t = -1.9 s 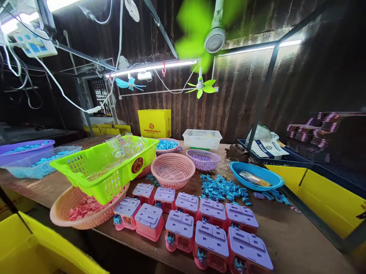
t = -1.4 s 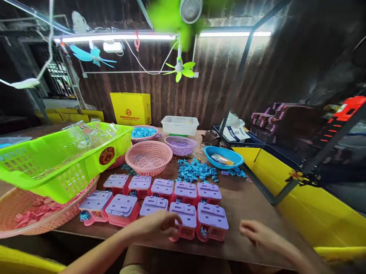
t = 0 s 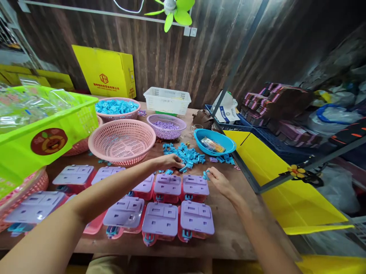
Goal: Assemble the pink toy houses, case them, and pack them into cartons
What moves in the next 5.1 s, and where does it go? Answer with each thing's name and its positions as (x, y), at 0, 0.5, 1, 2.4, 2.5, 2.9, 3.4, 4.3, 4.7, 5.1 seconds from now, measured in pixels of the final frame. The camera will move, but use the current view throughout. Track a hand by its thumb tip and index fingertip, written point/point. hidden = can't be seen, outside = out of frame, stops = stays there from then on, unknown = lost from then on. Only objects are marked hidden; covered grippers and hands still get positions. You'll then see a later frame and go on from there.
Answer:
small blue plastic clip: (205, 174) (201, 179) stops
small blue plastic clip: (182, 169) (174, 177) stops
small blue plastic clip: hidden hidden hidden (196, 168) (194, 168) (184, 161) (146, 172) stops
small blue plastic clip: hidden hidden hidden (165, 153) (154, 157) (115, 167) (121, 168) stops
small blue plastic clip: hidden hidden hidden hidden hidden hidden hidden hidden (198, 169) (203, 163)
left hand: (190, 167)/(181, 170) (176, 174)/(172, 178) (177, 176)/(175, 181) (168, 157)/(163, 161) (155, 159)/(152, 163) (116, 168)/(112, 172) (119, 169)/(120, 171) (154, 163)/(157, 164) (192, 165)/(190, 167) (183, 157)/(180, 155)
right hand: (207, 172)/(208, 178) (202, 175)/(204, 181) (203, 177)/(200, 182) (200, 172)/(195, 168) (200, 173)/(193, 167) (185, 161)/(183, 161) (150, 170)/(149, 173) (197, 163)/(193, 162) (197, 172)/(194, 169) (200, 164)/(201, 162)

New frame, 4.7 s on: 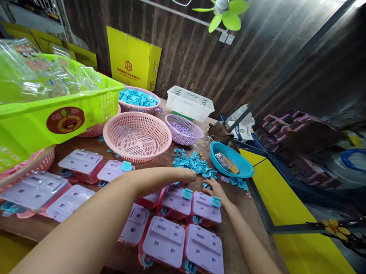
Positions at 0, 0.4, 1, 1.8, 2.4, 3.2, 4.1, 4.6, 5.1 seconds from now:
small blue plastic clip: hidden hidden (106, 140) hidden hidden (90, 155) stops
small blue plastic clip: (206, 185) (215, 182) (165, 205) (125, 211) (86, 198) (88, 199) (71, 201) (117, 211) (119, 210)
pink toy house with purple lid: (70, 205) (70, 205) (70, 205) (70, 205) (70, 205) (70, 205) (79, 226) (67, 230) (74, 222)
left hand: (202, 180)/(200, 181) (196, 170)/(194, 167) (105, 128)/(99, 137) unknown
right hand: (204, 188)/(202, 184) (212, 182)/(212, 179) (168, 204)/(162, 207) (127, 206)/(125, 212) (100, 192)/(91, 193) (96, 192)/(93, 194) (84, 196)/(82, 199) (122, 203)/(119, 207) (124, 203)/(119, 207)

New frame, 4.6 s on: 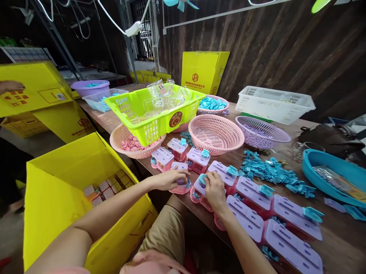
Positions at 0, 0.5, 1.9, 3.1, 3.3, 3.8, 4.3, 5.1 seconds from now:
small blue plastic clip: (202, 180) (204, 179) (186, 167) (190, 170) stops
small blue plastic clip: hidden hidden hidden hidden (238, 162) (192, 157) (190, 161) (170, 155)
left hand: (179, 183)/(188, 183) (177, 183)/(187, 175) (187, 175)/(192, 162) (175, 164)/(176, 156) (175, 162)/(175, 151) (192, 159)/(194, 158) (188, 162)/(192, 158) (170, 153)/(172, 156)
right hand: (205, 176)/(202, 178) (207, 176)/(203, 178) (188, 166)/(187, 164) (246, 173)/(239, 171) (241, 166)/(240, 167) (190, 162)/(191, 164) (192, 160)/(190, 165) unknown

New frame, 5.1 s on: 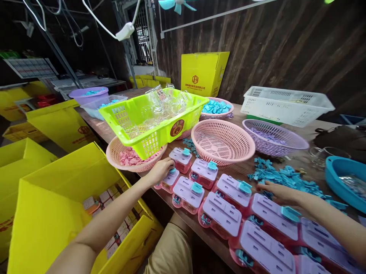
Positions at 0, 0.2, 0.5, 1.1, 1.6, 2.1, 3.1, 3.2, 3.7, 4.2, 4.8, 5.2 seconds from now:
small blue plastic clip: hidden hidden hidden (286, 186) (262, 209) (257, 214) (242, 210) (238, 205) (234, 205) (236, 212) (233, 211) (231, 210)
small blue plastic clip: hidden hidden hidden hidden (266, 221) (278, 233) (303, 257) (301, 254) (292, 260) (292, 256) (284, 254) (287, 258)
left hand: (173, 166)/(174, 170) (172, 165)/(174, 170) (172, 169)/(174, 172) (175, 168)/(184, 164) (256, 206)/(262, 201) (259, 215)/(264, 212) (246, 215)/(241, 208) (244, 212)/(238, 202) (238, 212)/(233, 207) (235, 209)/(230, 209) (233, 210)/(230, 212) (234, 211)/(233, 210)

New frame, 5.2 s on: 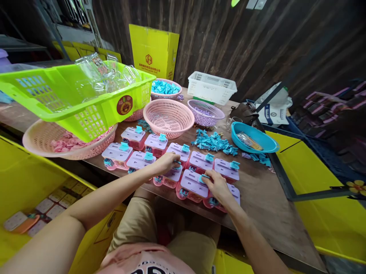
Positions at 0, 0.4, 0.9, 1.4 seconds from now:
small blue plastic clip: hidden hidden (211, 139) (236, 188)
left hand: (178, 165)/(178, 165) (194, 176)/(200, 169) (198, 184)/(206, 179) (215, 208)/(224, 200)
right hand: (202, 177)/(202, 180) (216, 153)/(213, 151) (207, 142)/(208, 142) (238, 184)/(236, 189)

